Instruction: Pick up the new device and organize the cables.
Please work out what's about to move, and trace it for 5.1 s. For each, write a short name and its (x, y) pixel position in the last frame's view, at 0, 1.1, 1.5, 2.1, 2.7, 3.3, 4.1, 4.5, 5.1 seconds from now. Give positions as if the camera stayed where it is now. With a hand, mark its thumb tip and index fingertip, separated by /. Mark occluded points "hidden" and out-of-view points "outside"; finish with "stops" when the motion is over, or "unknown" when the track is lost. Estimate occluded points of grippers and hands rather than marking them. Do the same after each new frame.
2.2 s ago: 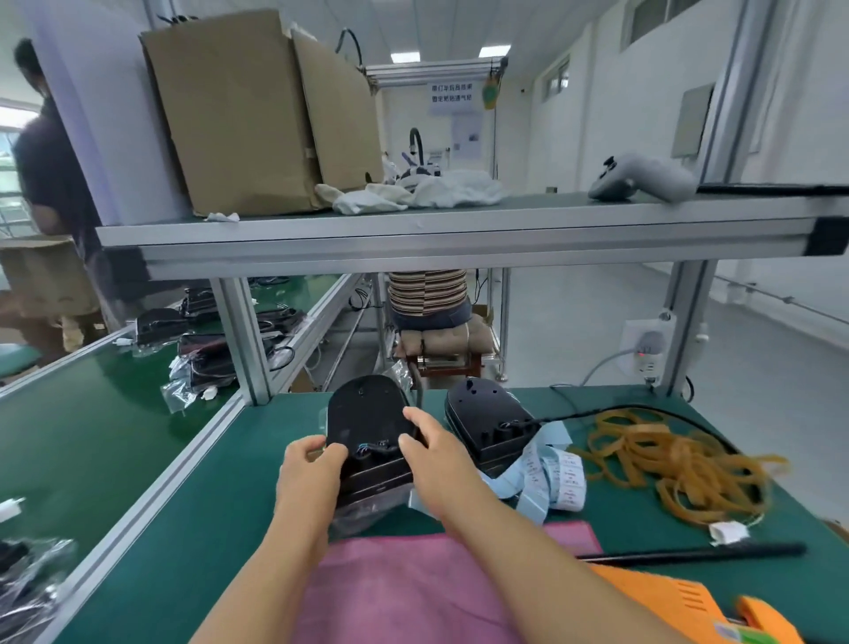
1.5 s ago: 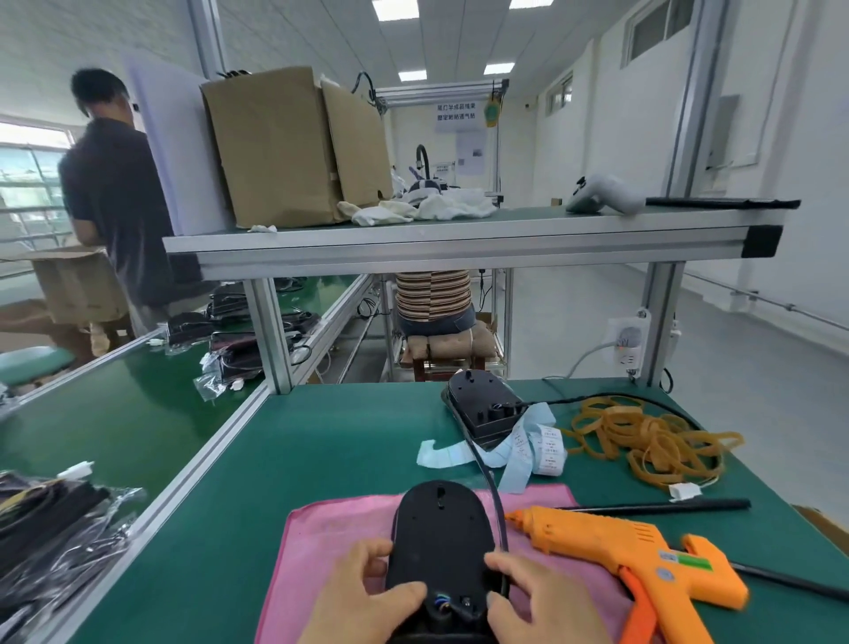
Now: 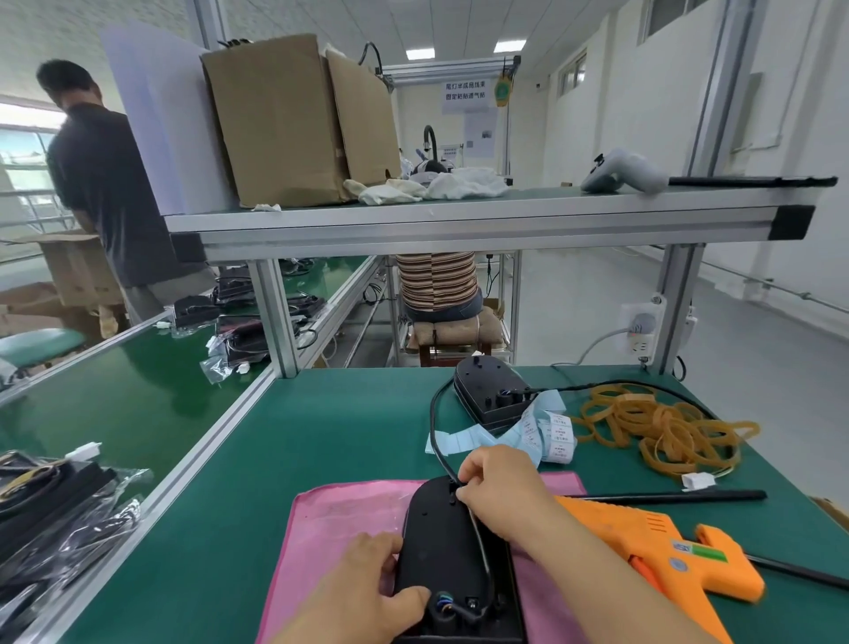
left hand: (433, 590)/(431, 568) (374, 466)/(392, 480) (420, 546)/(440, 543) (436, 634)/(434, 610) (458, 615)/(479, 568) (471, 600)/(517, 567) (469, 617)/(492, 561) (465, 623)/(500, 564) (433, 519)/(434, 522)
right hand: (468, 495)/(460, 499) (471, 491)/(454, 482) (472, 487)/(456, 484) (471, 484)/(456, 479) (461, 500)/(457, 487) (537, 593)/(552, 604) (500, 553)/(489, 543) (476, 562)/(486, 533) (529, 472)/(523, 480)

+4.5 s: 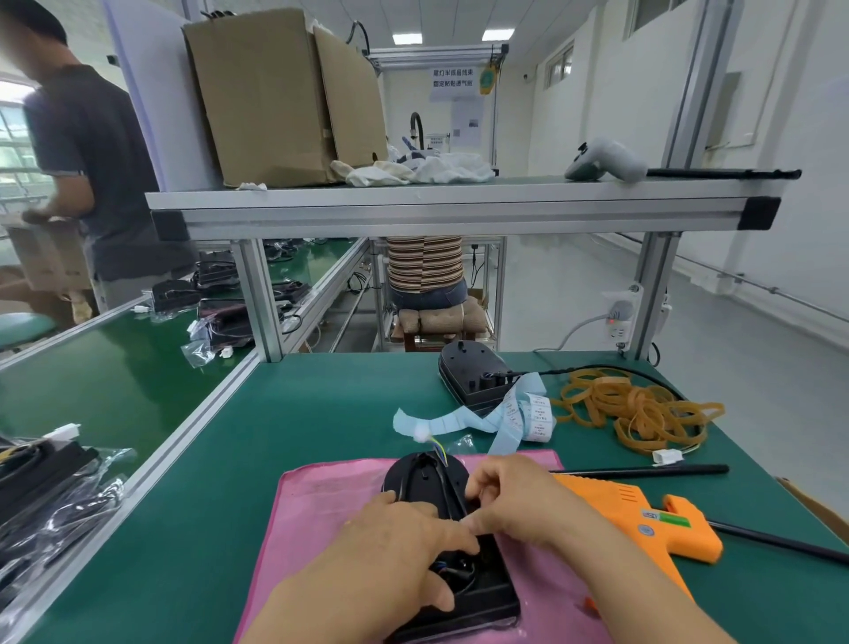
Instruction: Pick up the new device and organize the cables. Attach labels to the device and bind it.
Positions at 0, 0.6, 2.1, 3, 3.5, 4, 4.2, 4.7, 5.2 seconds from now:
roll of labels on blue backing: (521, 414) (521, 414) (498, 387) (504, 387) (506, 391) (518, 394) stops
small white label: hidden hidden hidden hidden hidden (436, 396) (441, 409) (428, 418) (433, 472)
left hand: (448, 586)/(482, 532) (418, 490)/(420, 492) (476, 389)/(485, 389) (480, 399)/(481, 393) (478, 405)/(479, 408) (439, 406)/(431, 394) (429, 413)/(428, 399) (436, 421)/(434, 398) (423, 470)/(420, 475)
right hand: (459, 531)/(469, 504) (511, 448)/(504, 455) (476, 417)/(472, 402) (484, 407)/(484, 409) (503, 398)/(498, 410) (444, 403)/(443, 404) (455, 403)/(449, 405) (445, 422)/(454, 432) (472, 436)/(455, 430)

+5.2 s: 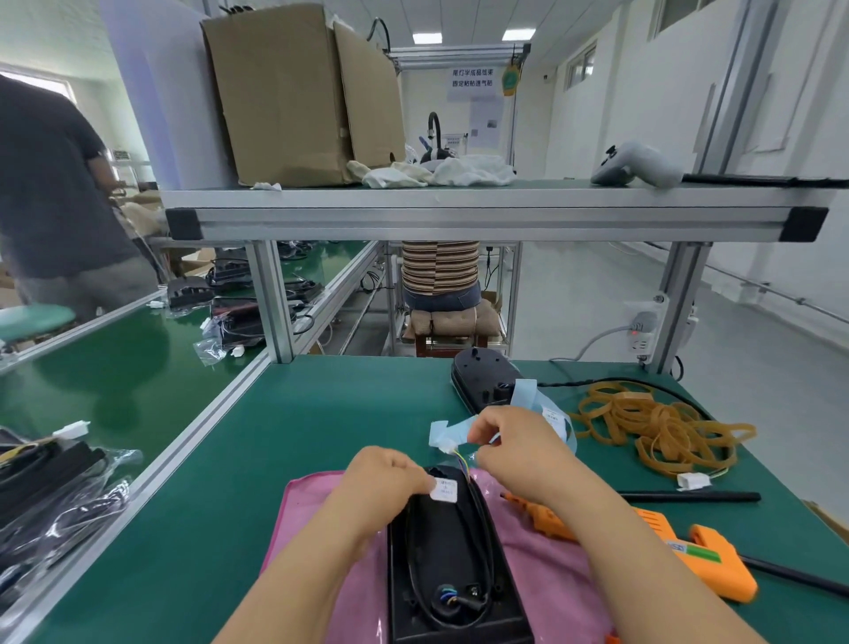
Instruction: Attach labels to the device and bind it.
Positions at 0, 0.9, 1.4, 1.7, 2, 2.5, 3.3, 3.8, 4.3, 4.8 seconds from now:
black and red tail light with cable: (451, 555) (451, 555) (451, 555) (451, 555) (451, 555) (451, 555) (451, 555) (449, 547) (434, 510) (436, 509)
small white label: (444, 490) (447, 515) (444, 515) (441, 515) (441, 515) (441, 515) (441, 515) (442, 518) (432, 488) (439, 489)
tan rubber band: hidden hidden hidden hidden hidden (596, 396) (353, 438) (349, 467) (370, 428) (413, 430)
left hand: (434, 487)/(431, 492) (446, 505)/(409, 465) (435, 493)/(417, 479) (449, 515)/(434, 486) (432, 502)/(424, 477) (409, 478)/(392, 454) (357, 445)/(360, 409) (361, 459)/(359, 486) (404, 458)/(398, 375) (447, 456)/(429, 373)
right hand: (486, 453)/(469, 446) (444, 504)/(463, 475) (453, 492)/(460, 478) (502, 433)/(497, 442) (586, 439)/(583, 398) (595, 402)/(592, 395) (466, 434)/(491, 453) (443, 501)/(462, 487) (437, 464)/(408, 395) (432, 458)/(412, 400)

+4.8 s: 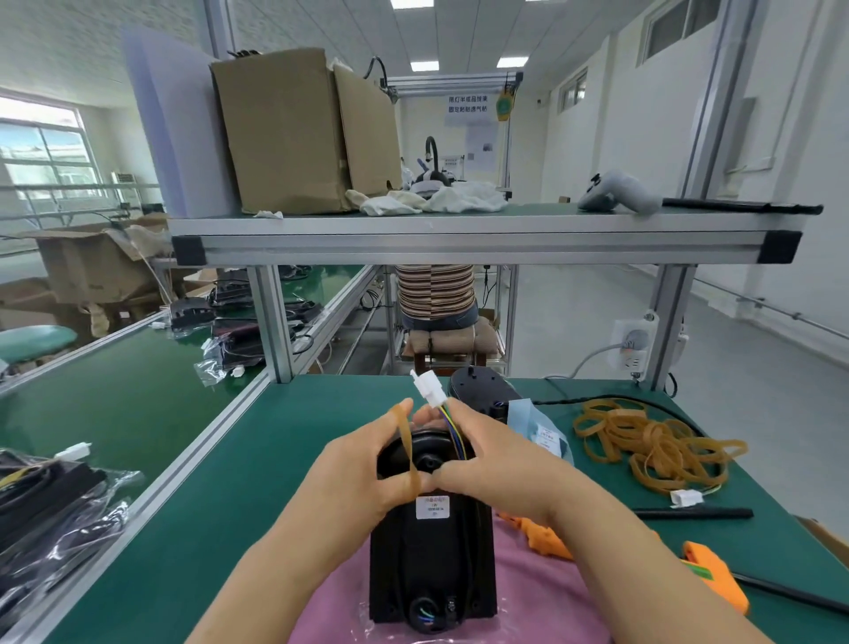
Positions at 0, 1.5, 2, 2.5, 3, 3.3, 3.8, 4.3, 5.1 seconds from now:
black and red tail light with cable: (431, 528) (431, 545) (433, 542) (437, 536) (446, 527) (426, 549) (428, 556) stops
small white label: (432, 507) (434, 527) (434, 520) (437, 516) hidden hidden hidden hidden hidden
tan rubber band: (407, 449) (468, 502) (451, 499) (458, 494) (453, 510) (432, 592) (433, 616) stops
tan rubber band: hidden hidden hidden hidden hidden hidden hidden (603, 406) (364, 448)
left hand: (440, 475)/(423, 393) (433, 501)/(441, 437) (417, 505)/(412, 437) (418, 499)/(420, 445) (424, 568)/(449, 511) (413, 488)/(381, 463) (422, 507)/(385, 468) (408, 487)/(371, 455) (332, 422)/(370, 430)
right hand: (425, 477)/(406, 420) (506, 477)/(487, 500) (483, 475)/(472, 483) (521, 427)/(521, 464) (450, 488)/(452, 491) (443, 534)/(447, 479) (586, 454)/(599, 464) (621, 414)/(607, 418) (458, 470)/(485, 486)

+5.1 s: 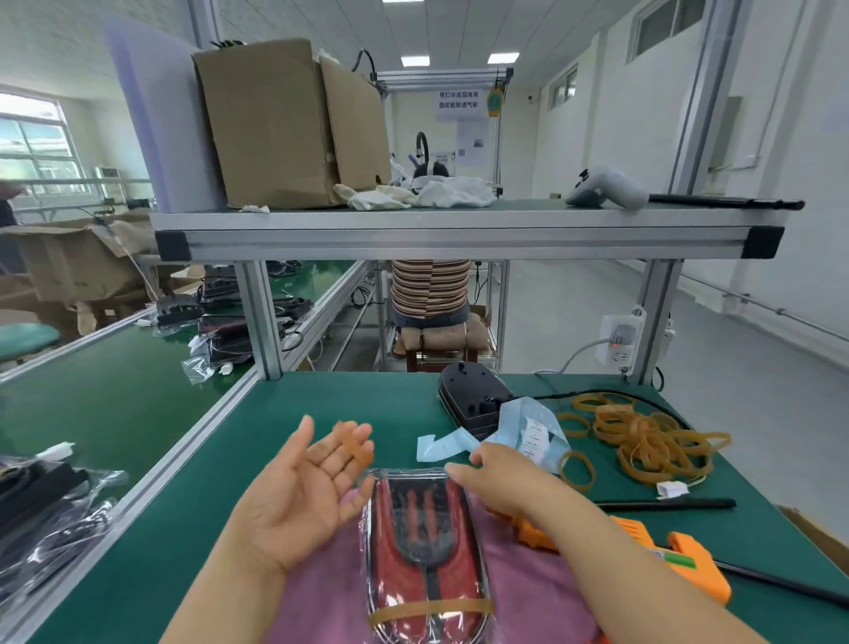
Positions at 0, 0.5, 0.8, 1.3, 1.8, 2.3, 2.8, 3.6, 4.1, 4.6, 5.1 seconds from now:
black and red tail light with cable: (426, 558) (419, 536) (421, 515) (428, 526) (436, 532) (446, 531) (454, 532) (451, 529) (439, 526) (413, 456) (409, 529)
tan rubber band: (430, 608) (432, 624) (439, 597) (444, 612) (444, 617) (449, 616) (454, 620) (447, 616) (444, 614) (420, 534) (401, 475)
tan rubber band: (353, 444) (310, 466) (327, 442) (378, 452) (397, 456) (466, 452) (483, 491) (467, 489) (455, 483) (413, 486) (417, 509)
left hand: (320, 418)/(359, 426) (325, 450)/(336, 444) (352, 443)/(365, 414) (402, 485)/(406, 410) (412, 487)/(436, 425) (428, 481)/(444, 389) (437, 488)/(454, 392) (431, 478)/(434, 461) (412, 478)/(414, 457) (398, 491)/(388, 420) (386, 587)/(381, 534)
right hand: (448, 465)/(474, 481) (431, 460)/(434, 429) (428, 447)/(432, 403) (401, 449)/(414, 379) (411, 429)/(430, 430) (526, 423)/(498, 445) (530, 463)/(521, 482) (505, 493)/(474, 496) (489, 506)/(468, 490) (443, 470)/(429, 433) (475, 507)/(441, 501)

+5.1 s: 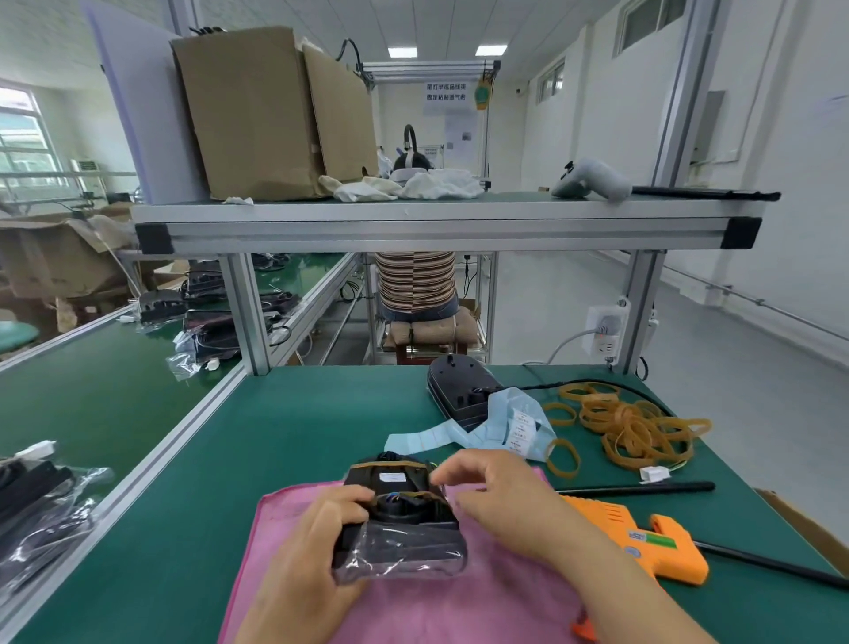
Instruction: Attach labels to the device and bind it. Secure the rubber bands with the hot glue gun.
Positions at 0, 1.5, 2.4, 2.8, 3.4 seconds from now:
tan rubber band: (405, 497) (373, 541) stops
orange hot glue gun: (621, 536) (575, 451) (521, 478) (517, 460) (509, 464)
left hand: (376, 575)/(370, 523) (370, 510)/(369, 486) stops
right hand: (463, 494)/(430, 490) (559, 569)/(548, 512) (531, 543)/(531, 523) (531, 515)/(543, 501) (526, 523)/(539, 506)

